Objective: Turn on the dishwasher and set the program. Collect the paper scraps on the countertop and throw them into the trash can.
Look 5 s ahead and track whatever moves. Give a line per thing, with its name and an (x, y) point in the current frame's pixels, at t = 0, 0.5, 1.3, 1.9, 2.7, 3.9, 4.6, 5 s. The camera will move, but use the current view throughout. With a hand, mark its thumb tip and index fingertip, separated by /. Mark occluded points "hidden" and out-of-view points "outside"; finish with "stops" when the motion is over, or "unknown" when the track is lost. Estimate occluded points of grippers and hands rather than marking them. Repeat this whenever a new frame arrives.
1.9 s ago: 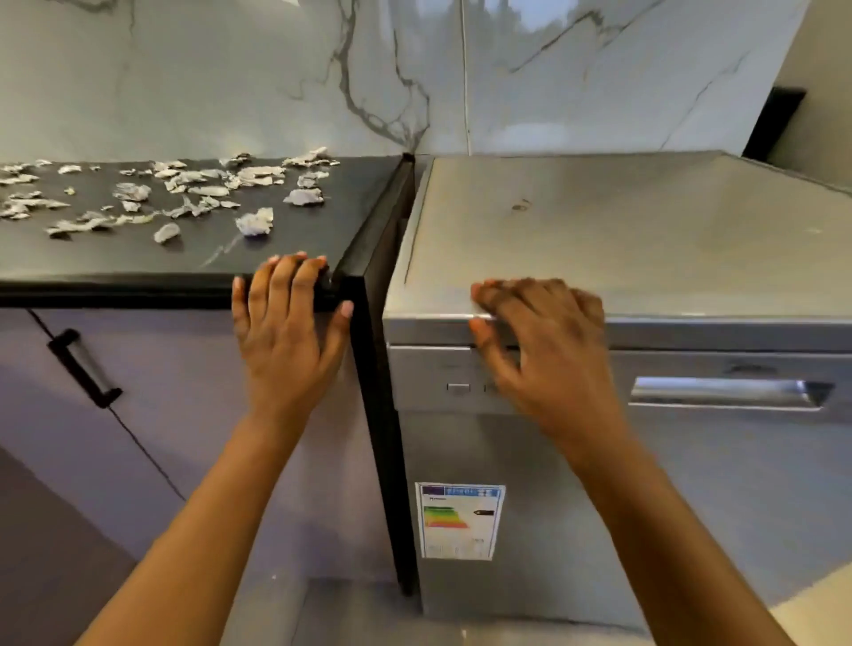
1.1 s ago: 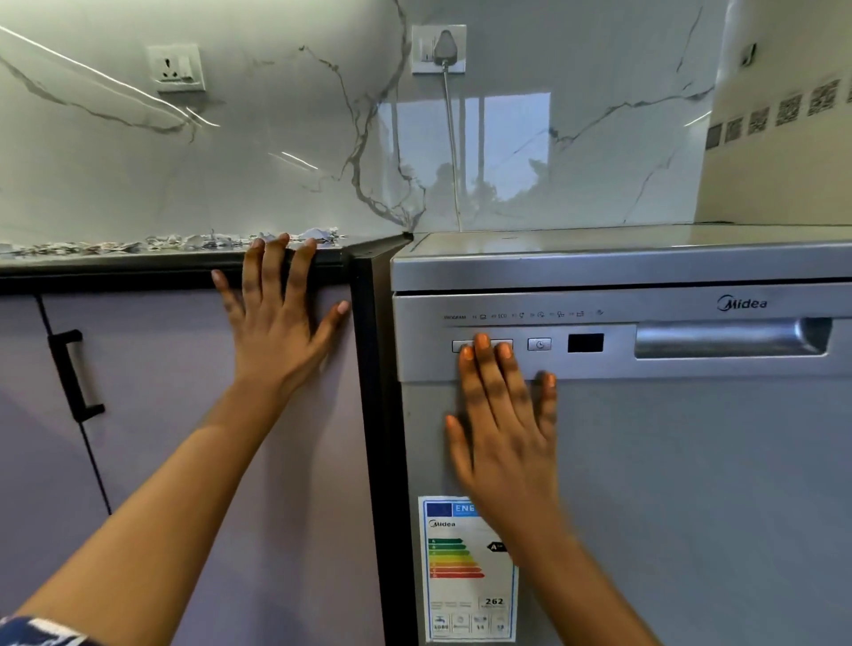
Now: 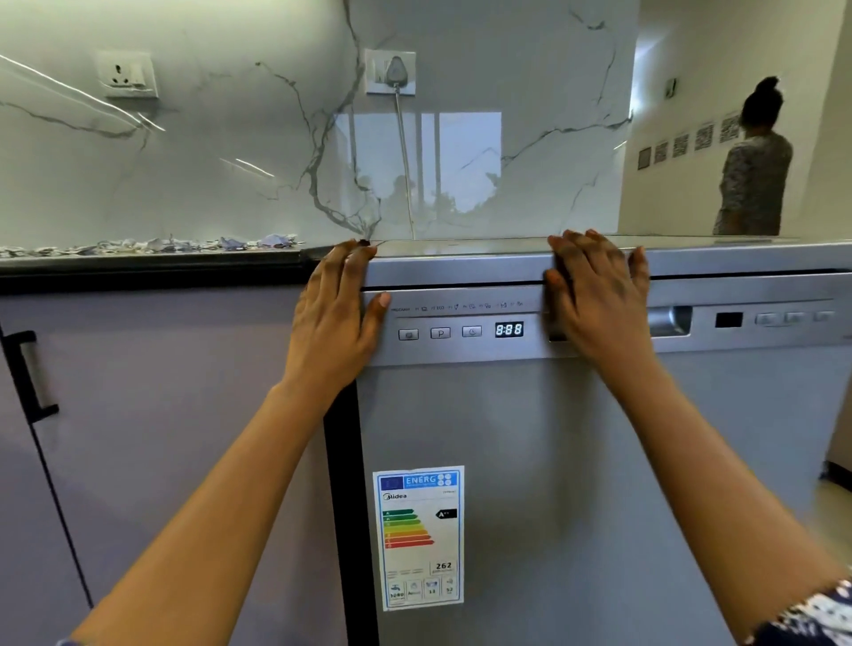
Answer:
pile of white paper scraps: (160, 246) (160, 246) (160, 246) (160, 246) (160, 246) (182, 261) (192, 279) (186, 266)
left hand: (384, 291)/(369, 247) (385, 289)/(368, 250) (383, 287)/(366, 263) (382, 301)/(384, 274) (35, 231)/outside (63, 238)/(18, 246) (95, 239)/(55, 248) (36, 218)/(4, 230)
right hand: (552, 269)/(558, 239) (556, 263)/(560, 242) (560, 260)/(553, 257) (581, 280)/(573, 269) (139, 218)/(241, 216) (273, 233)/(299, 236) (280, 236)/(303, 239) (263, 222)/(271, 231)

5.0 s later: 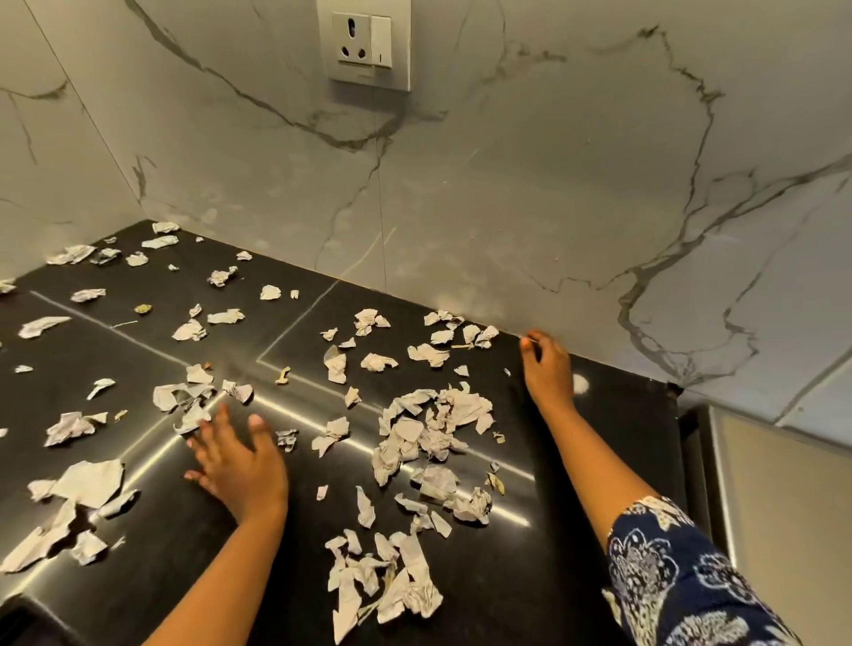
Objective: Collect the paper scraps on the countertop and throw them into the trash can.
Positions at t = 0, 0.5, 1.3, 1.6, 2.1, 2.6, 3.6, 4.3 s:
pile of white paper scraps: (419, 446) (412, 439) (410, 428) (403, 433) (390, 449) (389, 456) (385, 412) (340, 426)
left hand: (262, 412)/(233, 402) (335, 459)/(356, 418) (267, 372)/(264, 356) (280, 343)/(260, 332) (277, 402)/(287, 389) (287, 449)/(283, 413) (124, 466)/(82, 459) outside
right hand: (524, 340)/(529, 335) (445, 360)/(431, 369) (405, 324)/(393, 337) (348, 317)/(345, 310) (456, 375)/(444, 369) (441, 409)/(467, 382) (264, 475)/(284, 426) (188, 419)/(226, 394)

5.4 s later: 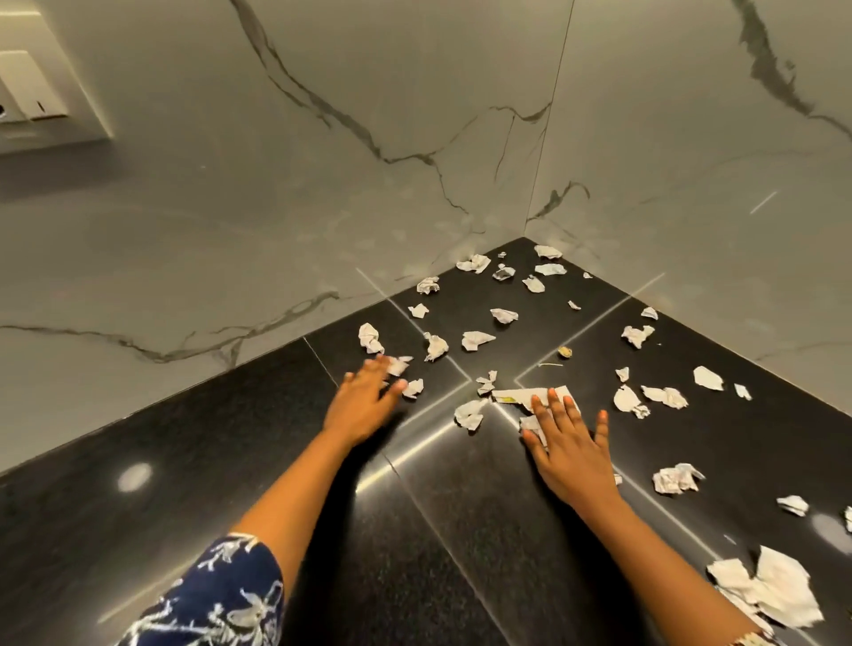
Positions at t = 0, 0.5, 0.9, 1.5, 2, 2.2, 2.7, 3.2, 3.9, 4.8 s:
pile of white paper scraps: (532, 406) (568, 404) (551, 407) (590, 419) (583, 430) (583, 439) (583, 439) (583, 439) (620, 469) (580, 438)
left hand: (402, 382)/(388, 355) (443, 341)/(429, 322) (399, 379)/(371, 367) (465, 348)/(441, 331) (524, 345)/(524, 319) (422, 297)/(406, 296) (465, 302)/(454, 283) (498, 291)/(494, 279) (549, 350)/(550, 334) (531, 292)/(530, 294)
right hand: (530, 431)/(537, 391) (601, 416)/(610, 389) (658, 405)/(672, 378) (709, 386)/(729, 370) (684, 323)/(668, 325) (622, 304)/(619, 299) (613, 295)/(599, 300) (525, 304)/(513, 292) (640, 358)/(619, 366) (553, 311)/(531, 307)

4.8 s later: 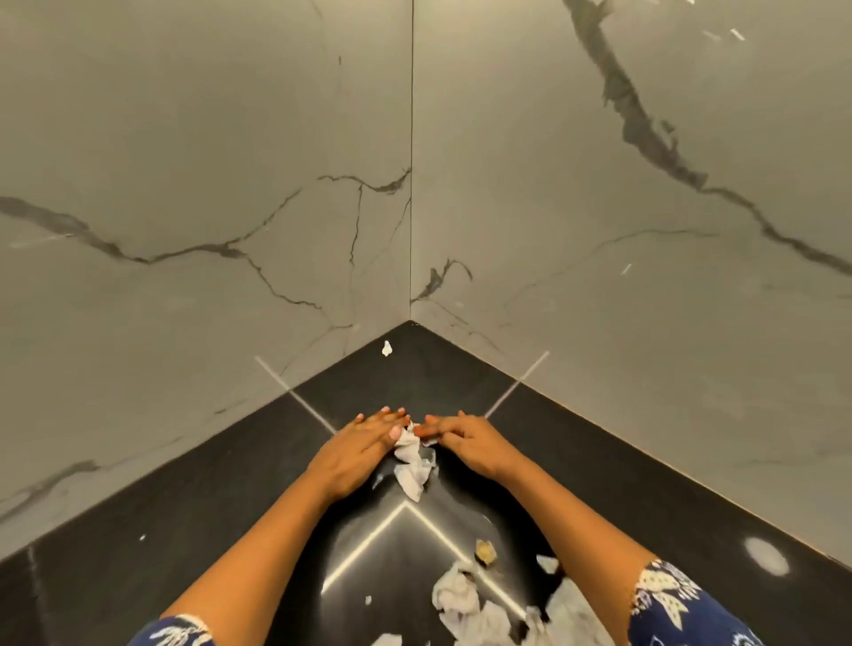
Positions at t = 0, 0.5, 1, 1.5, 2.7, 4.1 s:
pile of white paper scraps: (506, 606) outside outside outside outside outside
left hand: (401, 426)/(411, 412) (420, 608)/(445, 559) (257, 488)/(235, 441) (300, 544)/(279, 488) outside outside
right hand: (443, 436)/(413, 432) (537, 596)/(508, 618) (375, 376)/(385, 336) (432, 519)/(414, 490) outside outside

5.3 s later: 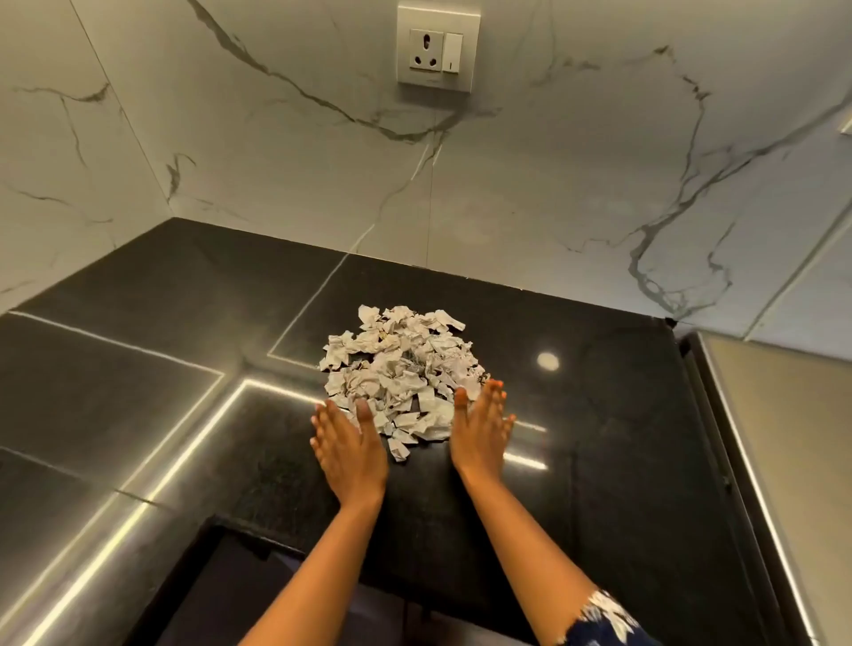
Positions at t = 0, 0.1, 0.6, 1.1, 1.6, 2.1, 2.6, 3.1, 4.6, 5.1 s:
pile of white paper scraps: (403, 373) (403, 367) (403, 386) (406, 393) (410, 402) (426, 445) (426, 445) (426, 445) hidden hidden
handful of white paper scraps: hidden hidden hidden hidden (405, 372) (418, 355) (413, 341) (398, 333) outside outside
left hand: (362, 401)/(323, 398) (376, 383)/(338, 383) (353, 292)/(351, 296) (311, 316)/(332, 319) (370, 337)/(387, 338) (376, 324)/(397, 319) (374, 318)/(394, 308) (353, 313)/(375, 302) outside outside
right hand: (460, 389)/(494, 381) (438, 376)/(472, 365) (441, 283)/(435, 291) (486, 307)/(468, 316) (427, 333)/(410, 338) (449, 320)/(421, 321) (437, 315)/(416, 309) (423, 303)/(402, 297) outside outside

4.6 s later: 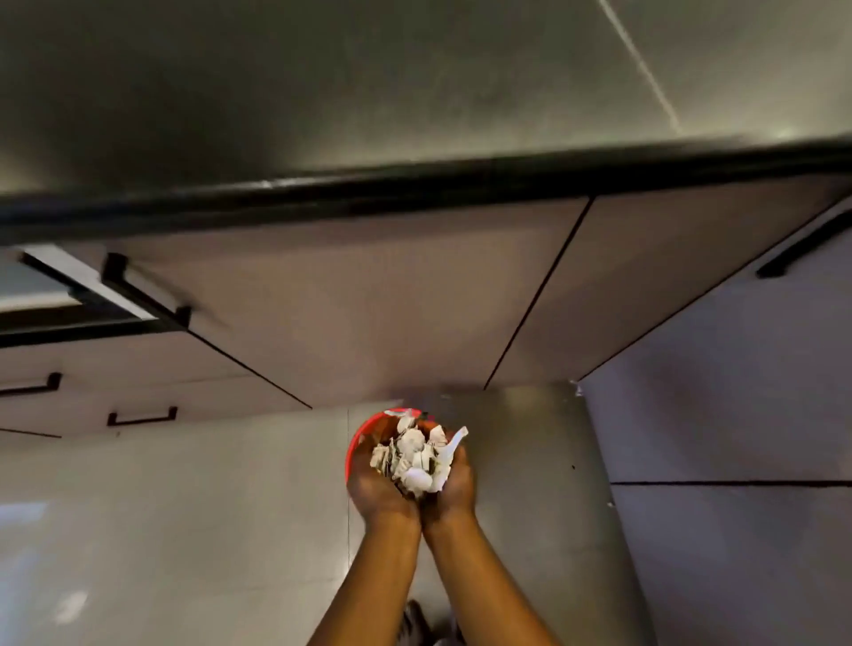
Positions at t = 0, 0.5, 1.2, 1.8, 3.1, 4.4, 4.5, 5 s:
handful of white paper scraps: (415, 457) (404, 465) (404, 465) (368, 495) (421, 486) hidden hidden hidden
red plastic trash can: (397, 450) (397, 450) (396, 467) (352, 502) (418, 490) hidden hidden hidden
left hand: (378, 429)/(396, 416) (327, 463)/(360, 470) (362, 458)/(349, 453) (300, 490)/(304, 476) (376, 493)/(378, 475) outside outside outside
right hand: (448, 418)/(406, 423) (446, 444)/(416, 452) (441, 452)/(459, 433) (415, 457)/(417, 464) (474, 478)/(475, 455) outside outside outside

